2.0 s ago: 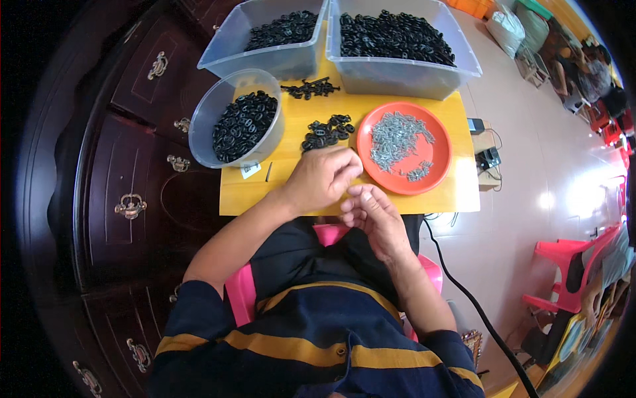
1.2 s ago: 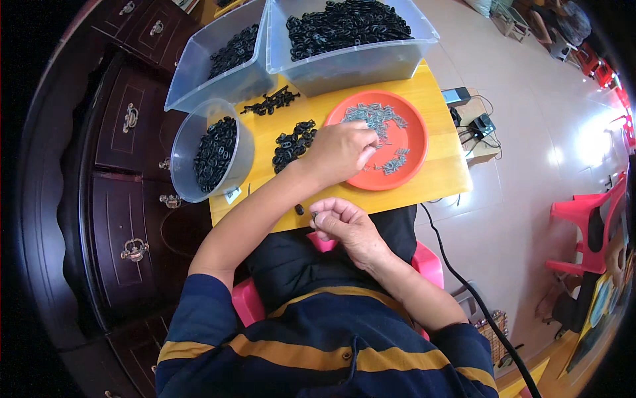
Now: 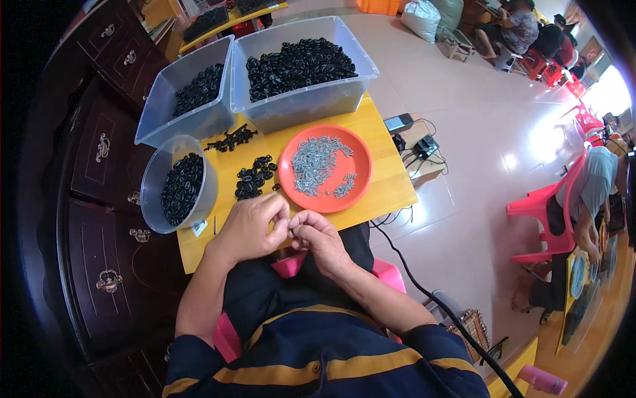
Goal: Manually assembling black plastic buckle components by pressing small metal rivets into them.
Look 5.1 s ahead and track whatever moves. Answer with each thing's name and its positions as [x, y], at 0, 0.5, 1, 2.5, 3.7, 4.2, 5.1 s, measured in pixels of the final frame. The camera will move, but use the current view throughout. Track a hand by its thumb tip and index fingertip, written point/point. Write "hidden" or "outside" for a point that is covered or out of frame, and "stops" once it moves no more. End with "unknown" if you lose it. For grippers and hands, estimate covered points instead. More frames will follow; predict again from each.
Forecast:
left hand: [283, 222]/[281, 216] [279, 243]/[278, 239] [276, 239]/[274, 239] [270, 244]/[270, 255] [253, 229]/[257, 229] [264, 236]/[263, 236] [263, 234]/[262, 236]
right hand: [296, 227]/[292, 224] [291, 236]/[285, 243] [290, 234]/[286, 242] [305, 192]/[307, 192] [284, 224]/[282, 219] [274, 236]/[274, 242] [280, 228]/[279, 232]

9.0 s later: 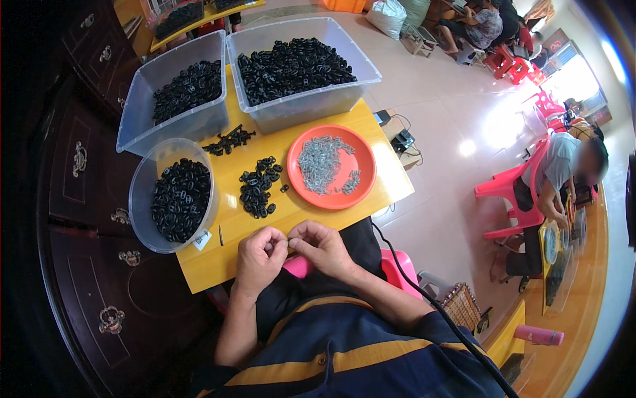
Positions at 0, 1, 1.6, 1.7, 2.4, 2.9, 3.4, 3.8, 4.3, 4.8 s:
black oval buckle frame: hidden hidden hidden hidden hidden hidden [280, 237] [286, 240] [301, 250] [300, 246]
small black buckle insert: hidden hidden [294, 237] [294, 238] [295, 237] [295, 235] [310, 227] [306, 228] [295, 218] [293, 215]
left hand: [282, 240]/[282, 243] [280, 240]/[279, 242] [285, 238]/[285, 239] [285, 238]/[285, 240] [286, 239]/[286, 241] [281, 242]/[279, 239] [281, 241]/[280, 230] [282, 243]/[277, 240] [300, 254]/[304, 247] [301, 254]/[305, 249]
right hand: [292, 243]/[290, 239] [289, 241]/[288, 238] [297, 240]/[296, 234] [298, 240]/[296, 234] [298, 239]/[298, 234] [300, 236]/[299, 231] [315, 227]/[313, 218] [310, 229]/[307, 221] [301, 218]/[298, 210] [297, 216]/[295, 208]

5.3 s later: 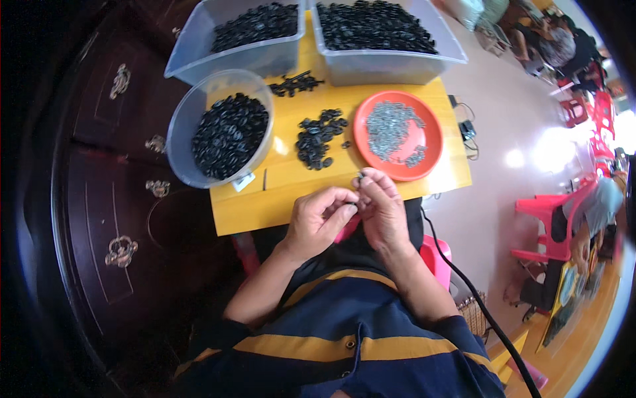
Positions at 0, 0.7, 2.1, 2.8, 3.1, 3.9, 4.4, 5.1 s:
black oval buckle frame: [352, 204] [340, 191] [340, 192] [341, 192] [343, 192] [341, 191] [341, 191] [345, 195]
small black buckle insert: [360, 179] [354, 189] [354, 194] stops
left hand: [350, 208]/[352, 200] [340, 197]/[341, 184] [340, 201]/[344, 183] stops
right hand: [366, 180]/[365, 172] [361, 189]/[358, 180] [357, 196]/[356, 187] stops

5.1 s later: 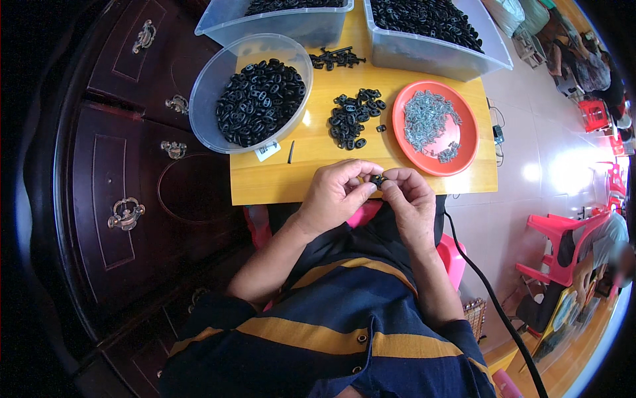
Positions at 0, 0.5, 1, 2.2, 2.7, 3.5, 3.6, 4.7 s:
black oval buckle frame: [376, 180] [374, 183] [372, 181] [369, 180] [371, 158] hidden hidden hidden
left hand: [370, 186]/[379, 171] [370, 192]/[381, 175] [371, 187]/[375, 167] [371, 187]/[373, 174] [365, 174]/[362, 150] [369, 180]/[367, 175] [368, 180]/[366, 174] [348, 166]/[345, 163]
right hand: [386, 183]/[385, 176] [381, 184]/[375, 181] [384, 178]/[375, 179] [383, 176]/[374, 184] [380, 155]/[378, 158] outside [292, 1]/outside [371, 158]/[369, 148]

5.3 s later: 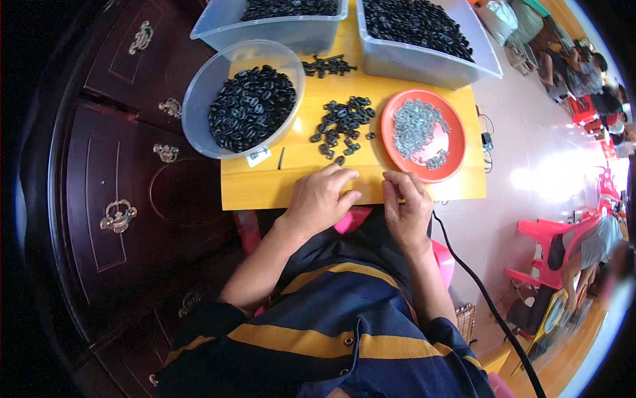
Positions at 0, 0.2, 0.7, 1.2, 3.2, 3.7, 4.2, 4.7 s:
left hand: [355, 192]/[354, 176] [356, 196]/[353, 182] [350, 196]/[350, 182] [351, 185]/[351, 164] [357, 180]/[359, 179] [351, 186]/[350, 185] [352, 185]/[351, 185] [350, 190]/[351, 190]
right hand: [391, 185]/[391, 176] [420, 167]/[422, 161] [425, 161]/[429, 156] [422, 158]/[429, 159] [370, 184]/[370, 174] [359, 188]/[359, 187] [360, 186]/[355, 190] [359, 190]/[354, 195]

